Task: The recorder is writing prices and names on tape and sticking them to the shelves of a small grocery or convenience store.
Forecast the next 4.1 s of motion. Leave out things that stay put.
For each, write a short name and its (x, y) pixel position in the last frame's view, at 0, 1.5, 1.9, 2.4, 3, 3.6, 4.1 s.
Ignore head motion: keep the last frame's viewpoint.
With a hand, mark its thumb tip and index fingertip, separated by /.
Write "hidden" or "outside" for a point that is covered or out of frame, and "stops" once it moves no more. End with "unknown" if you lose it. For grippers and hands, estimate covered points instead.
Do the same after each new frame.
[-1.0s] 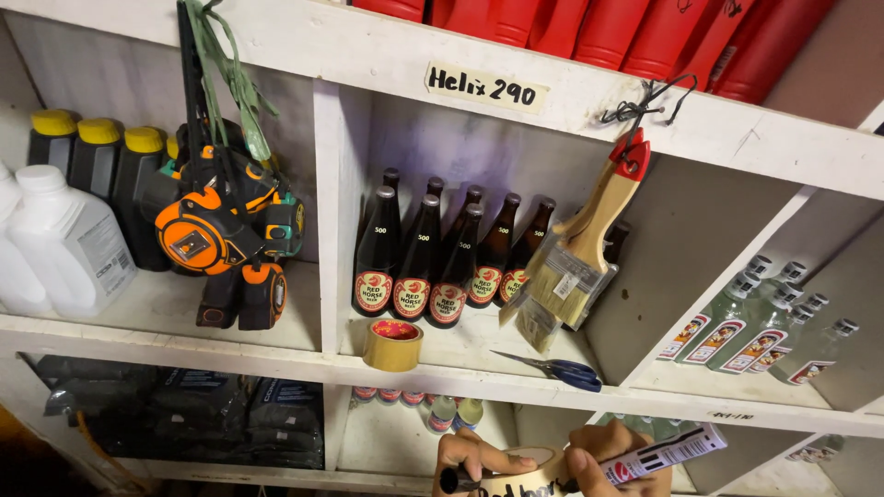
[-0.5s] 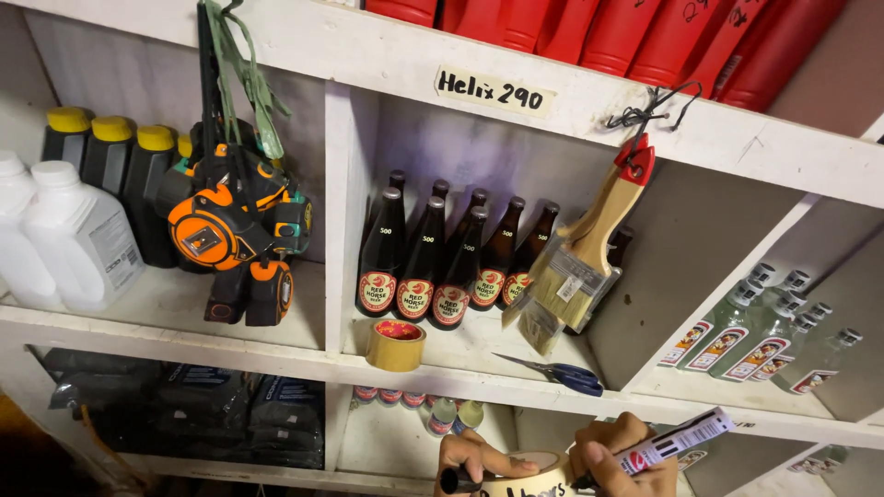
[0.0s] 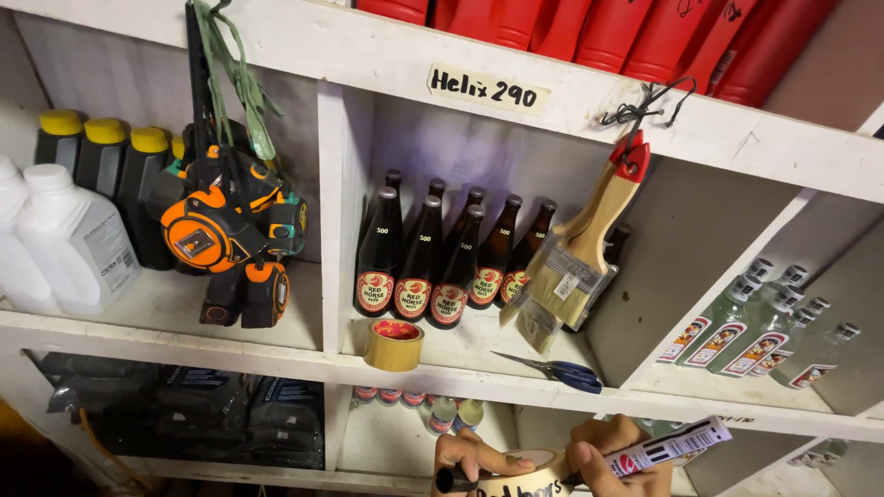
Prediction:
cream masking tape roll: (522, 476) (528, 477) (520, 452) (507, 449) stops
marker pen: (652, 453) (667, 435) (612, 459) (647, 455) (619, 443) (617, 459) (610, 457)
black marker cap: (452, 479) (444, 468) (458, 453) (461, 461) (468, 471) stops
left hand: (492, 470)/(475, 459) (501, 477)/(469, 458) (528, 472)/(477, 448) (538, 475)/(493, 446) (540, 470)/(489, 452) (535, 475)/(486, 454) (533, 474)/(486, 458)
right hand: (581, 449)/(602, 462) (616, 415)/(623, 423) (569, 425)/(589, 421) (573, 440)/(585, 447) (554, 429)/(560, 440) (547, 442)/(573, 464) (543, 443)/(570, 467)

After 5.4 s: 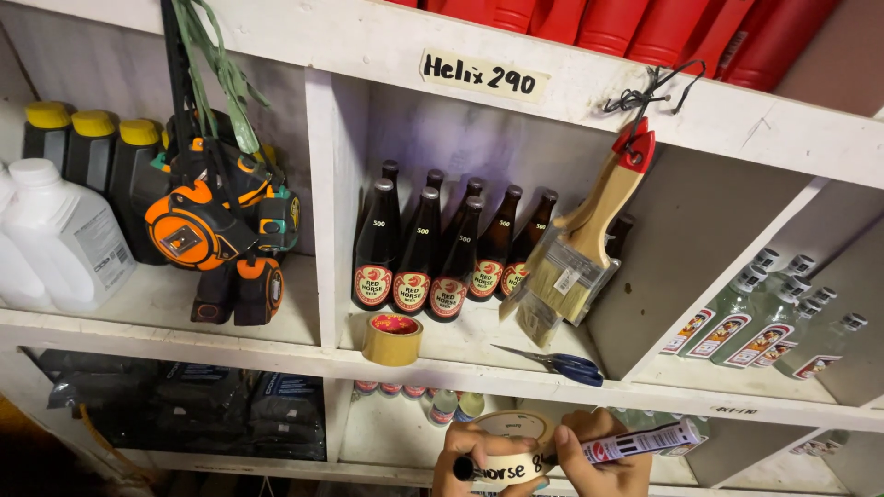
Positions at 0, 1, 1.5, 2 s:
marker pen: (627, 445) (635, 443) (639, 405) (563, 429)
black marker cap: (464, 468) (467, 469) (496, 453) hidden
left hand: (541, 472)/(487, 450) (546, 474)/(492, 449) (540, 474)/(513, 443) (530, 488)/(517, 442)
right hand: (560, 435)/(573, 450) (567, 429)/(581, 449) (610, 407)/(606, 421) (528, 439)/(530, 439)

